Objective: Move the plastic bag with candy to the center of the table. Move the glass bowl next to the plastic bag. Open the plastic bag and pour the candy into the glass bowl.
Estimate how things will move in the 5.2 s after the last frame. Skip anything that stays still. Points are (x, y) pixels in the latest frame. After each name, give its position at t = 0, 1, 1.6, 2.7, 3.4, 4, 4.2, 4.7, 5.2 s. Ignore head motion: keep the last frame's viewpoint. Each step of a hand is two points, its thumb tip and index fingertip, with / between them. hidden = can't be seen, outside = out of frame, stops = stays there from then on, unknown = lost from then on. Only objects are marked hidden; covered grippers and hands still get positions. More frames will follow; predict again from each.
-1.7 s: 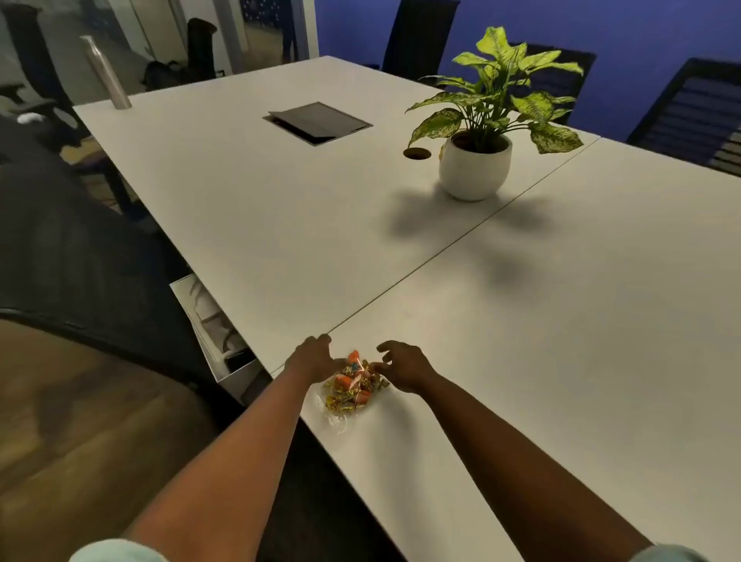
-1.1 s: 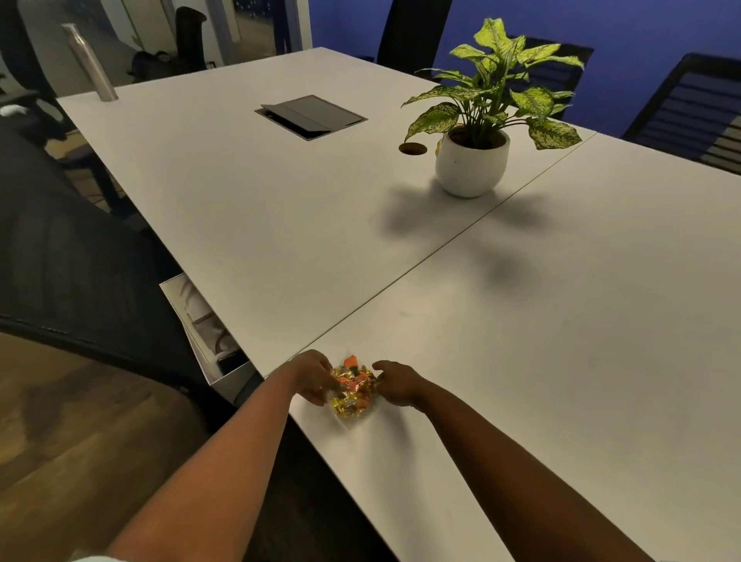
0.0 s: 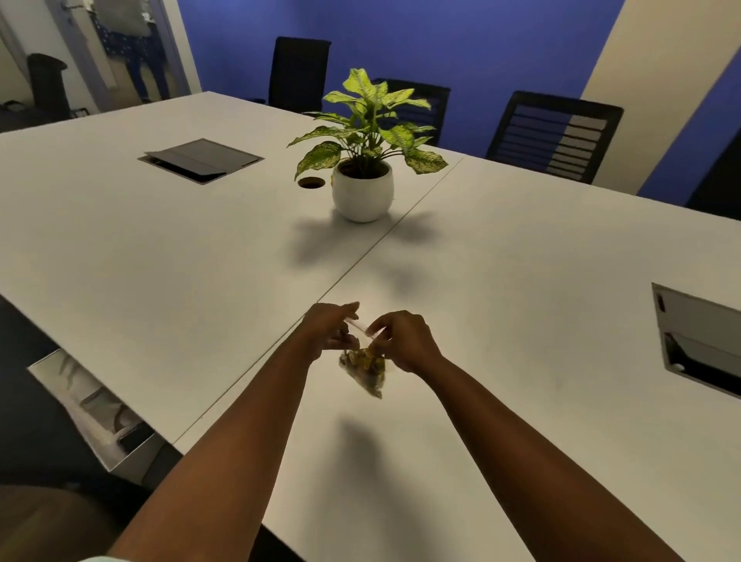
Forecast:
clear plastic zip bag: (362, 362) (566, 369) (580, 388) (546, 383) (541, 377) (562, 392) (566, 389) (598, 387) (601, 393)
small glass bowl: hidden outside outside (603, 472) (576, 460) (593, 464) stops
bunch of gold and orange wrapped candies: (364, 367) (562, 377) (572, 392) (539, 388) (534, 382) (553, 398) (556, 395) (597, 393) (597, 404)
left hand: (358, 307)/(358, 321) (575, 351)/(580, 350) (580, 363)/(579, 365) (544, 355)/(547, 359) (539, 349)/(541, 354) (570, 367)/(574, 372) (578, 368)/(581, 372) (599, 345)/(574, 372) (586, 358)/(591, 379)
right hand: (371, 349)/(367, 335) (582, 345)/(575, 344) outside (631, 487)/(622, 486) (604, 485)/(597, 483) (590, 365)/(580, 362) (591, 373)/(583, 367) (582, 366)/(583, 369) (588, 368)/(599, 372)

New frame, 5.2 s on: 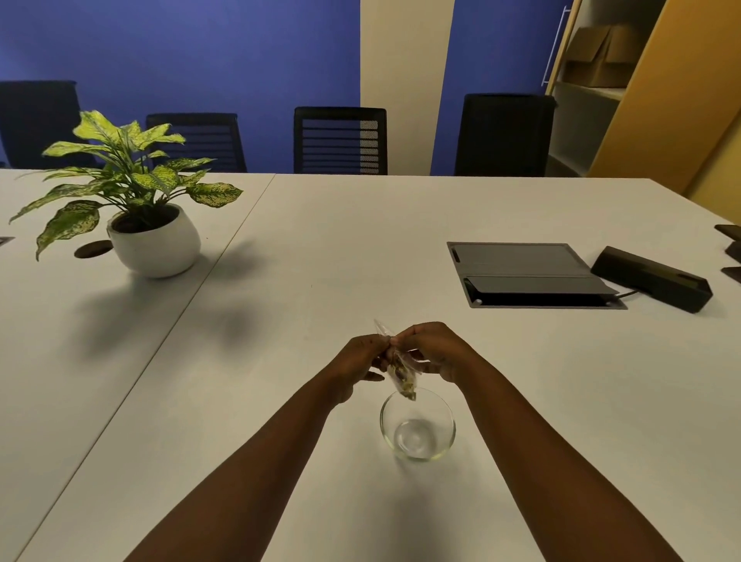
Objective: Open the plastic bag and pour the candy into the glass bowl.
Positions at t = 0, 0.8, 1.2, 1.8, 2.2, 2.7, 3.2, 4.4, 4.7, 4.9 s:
clear plastic zip bag: (401, 365) (395, 361) (403, 353) (420, 364) (422, 389) (416, 401) (419, 394) (417, 385) (417, 378) (383, 352)
bunch of gold and orange wrapped candies: (402, 375) (396, 368) (405, 362) (428, 368) (428, 391) (418, 411) (418, 435) stops
left hand: (387, 337)/(392, 356) (374, 342)/(376, 351) (382, 334)/(396, 337) (393, 355)/(384, 346) (393, 392)/(402, 375) (385, 412)/(393, 398) (395, 411)/(396, 403) (400, 400)/(400, 395) (397, 399)/(403, 398) (372, 383)/(379, 381)
right hand: (390, 346)/(395, 347) (417, 333)/(420, 335) (429, 327)/(413, 348) (421, 368)/(424, 350) (431, 407)/(427, 372) (432, 399)/(422, 379) (426, 391)/(421, 378) (420, 365)/(416, 359) (419, 355)/(416, 338) (427, 343)/(433, 323)

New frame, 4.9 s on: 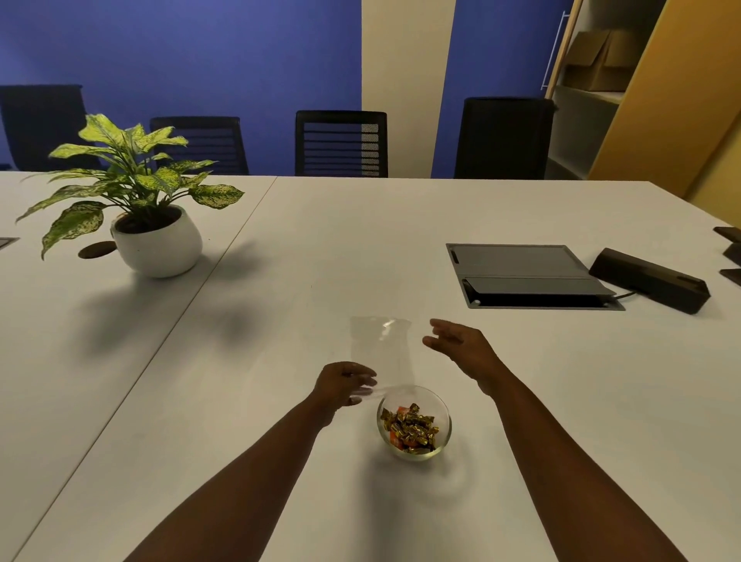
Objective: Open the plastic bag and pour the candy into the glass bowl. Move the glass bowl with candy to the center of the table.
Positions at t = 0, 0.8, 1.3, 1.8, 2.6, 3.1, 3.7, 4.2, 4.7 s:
clear plastic zip bag: (381, 351) (337, 415) (339, 433) (339, 433) (339, 433) (339, 433) hidden hidden hidden
small glass bowl: (413, 423) (413, 423) (412, 391) (377, 351) (374, 305) (369, 264) (368, 250) (359, 251) (359, 254)
bunch of gold and orange wrapped candies: (410, 428) (409, 429) (408, 396) (373, 354) (371, 306) (366, 266) (366, 253) (357, 253) (358, 256)
left hand: (369, 380)/(376, 378) (315, 435)/(321, 434) (329, 362)/(331, 366) (340, 330)/(362, 343) (339, 291)/(360, 304) (340, 258)/(357, 268) (344, 248)/(355, 255) (339, 247)/(346, 255) (339, 251)/(348, 257)
right hand: (423, 341)/(429, 322) (440, 416)/(437, 420) (442, 393)/(437, 395) (407, 354)/(401, 359) (402, 300)/(397, 302) (394, 266)/(388, 266) (387, 249)/(384, 252) (379, 255)/(376, 250) (381, 256)/(378, 251)

